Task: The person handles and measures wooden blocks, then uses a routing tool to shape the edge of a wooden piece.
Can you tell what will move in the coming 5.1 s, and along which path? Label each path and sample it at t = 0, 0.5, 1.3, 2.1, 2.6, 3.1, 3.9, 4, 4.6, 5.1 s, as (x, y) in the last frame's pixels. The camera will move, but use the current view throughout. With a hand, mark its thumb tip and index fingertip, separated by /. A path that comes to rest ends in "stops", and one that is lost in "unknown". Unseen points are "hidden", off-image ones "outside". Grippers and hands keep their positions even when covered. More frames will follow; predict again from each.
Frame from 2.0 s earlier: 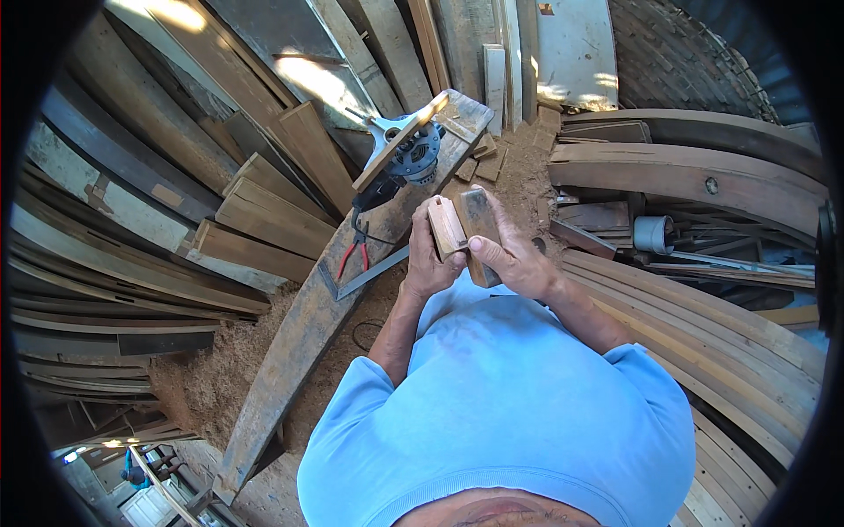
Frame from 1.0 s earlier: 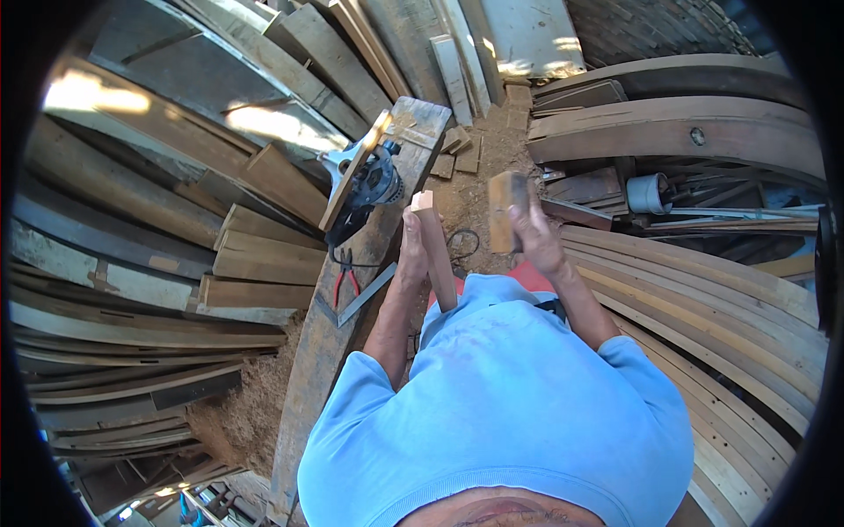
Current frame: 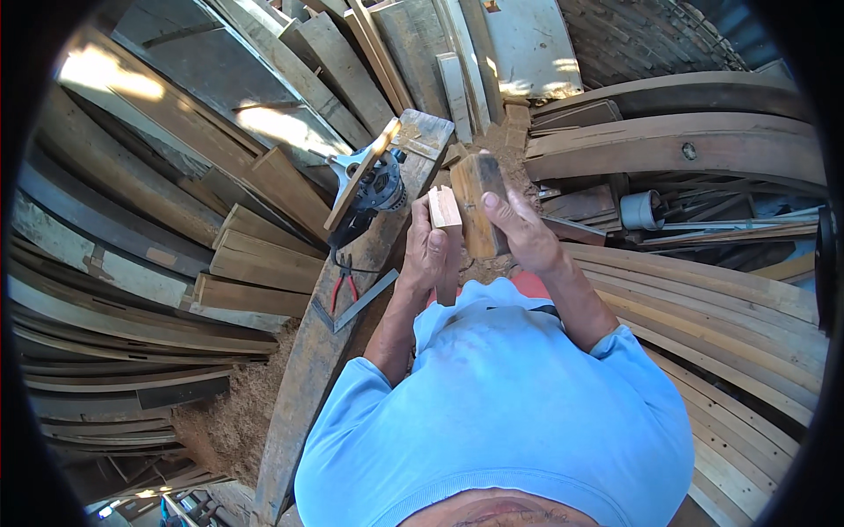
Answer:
light grooved wooden piece: (447, 235) (451, 246) (449, 247) (449, 260) (476, 263) (489, 240) (555, 196) (561, 198) (569, 190) (529, 166)
dark-edged wooden sanding block: (480, 204) (470, 207) (489, 232) (475, 246) (475, 213) (563, 233) (658, 233) (662, 229) hidden hidden
left hand: (439, 234)/(442, 196) (459, 265)/(446, 215) (458, 240)/(440, 227) (471, 277)/(435, 237) (493, 303)/(459, 247) (506, 261)/(468, 202) (570, 198)/(543, 179) (575, 200)/(547, 182) (585, 197)/(559, 177) (536, 176)/(495, 147)
right hand: (487, 194)/(483, 159) (463, 206)/(464, 180) (496, 218)/(487, 203) (468, 246)/(477, 212) (474, 218)/(472, 205) (573, 226)/(555, 225) (664, 232)/(664, 234) (672, 228)/(668, 232) (625, 213)/(621, 214) (552, 190)/(524, 197)

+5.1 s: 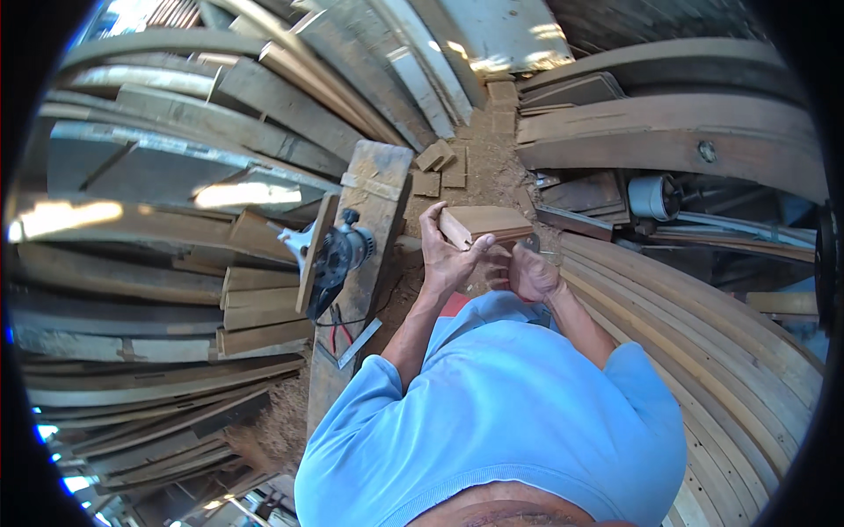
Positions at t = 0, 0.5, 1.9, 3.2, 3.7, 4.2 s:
light grooved wooden piece: (484, 225) (394, 232) (382, 153) (424, 230) (473, 314) (464, 353)
electric router with wooden fence: (330, 254) (330, 254) (320, 221) (341, 237) stops
left hand: (492, 239)/(443, 205) (344, 292)/(303, 265) (310, 222)/(311, 214) (345, 269)/(332, 251) (338, 268)/(329, 248) (334, 272)/(326, 244)
right hand: (517, 247)/(488, 250) (400, 232)/(395, 225) (381, 142)/(385, 142) (427, 230)/(420, 219) (476, 314)/(474, 299) (480, 363)/(473, 343)

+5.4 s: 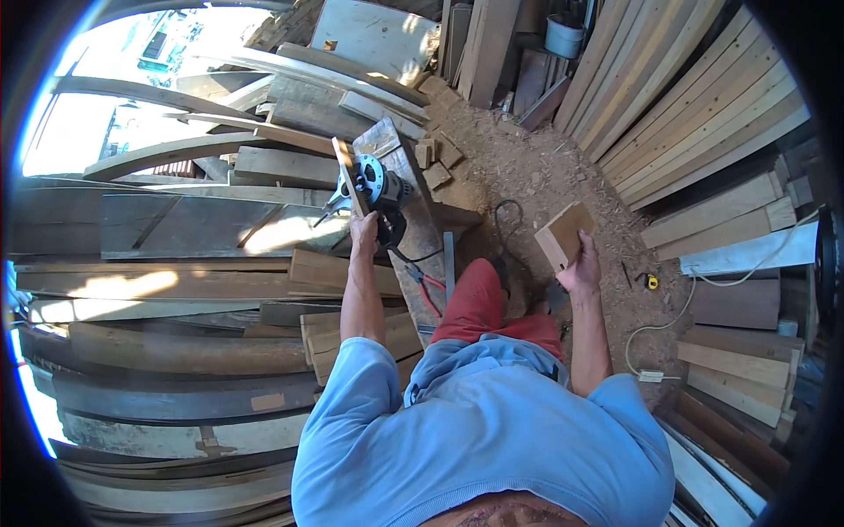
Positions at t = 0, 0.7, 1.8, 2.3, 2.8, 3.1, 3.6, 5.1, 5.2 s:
light grooved wooden piece: (564, 236) (565, 272) (558, 294) (548, 267) (563, 278) (561, 272) (552, 267) (555, 255) (556, 255)
electric router with wooden fence: (369, 187) (392, 191) (472, 343) (458, 322) (467, 323) (465, 320) stops
left hand: (376, 214)/(364, 198) (382, 216)/(383, 196) (440, 368)/(463, 327) (437, 342)/(455, 304) (455, 347)/(470, 306) (452, 336)/(467, 299) (455, 336)/(469, 300) (464, 308)/(484, 292) (465, 307)/(484, 292)
right hand: (581, 231)/(569, 221) (581, 274)/(573, 260) (571, 295)/(569, 279) (561, 263)/(560, 252) (575, 273)/(576, 269) (573, 266)/(574, 258) (561, 264)/(561, 249) (562, 249)/(560, 240) (564, 248)/(561, 239)

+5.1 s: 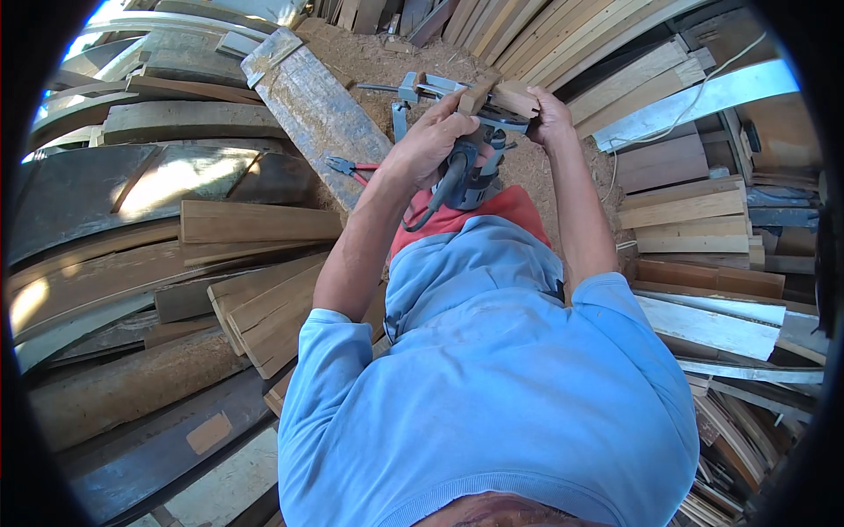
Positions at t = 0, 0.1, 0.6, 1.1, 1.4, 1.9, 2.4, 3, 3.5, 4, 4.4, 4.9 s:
left hand: (473, 118)/(484, 104) (474, 117)/(484, 105) (478, 119)/(485, 100) (474, 112)/(480, 93) (470, 107)/(479, 95) (474, 111)/(480, 94) (474, 111)/(480, 93) (474, 110)/(482, 94) (475, 116)/(487, 98) (473, 153)/(478, 110) (470, 175)/(476, 119) (470, 166)/(472, 116)

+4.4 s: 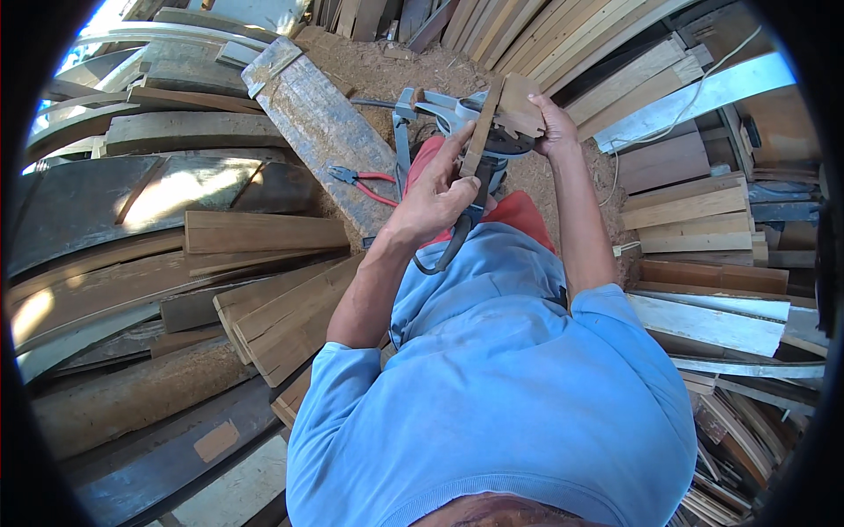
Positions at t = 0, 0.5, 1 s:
left hand: (472, 183)/(476, 127) (471, 175)/(472, 124) (470, 73)/(447, 55)

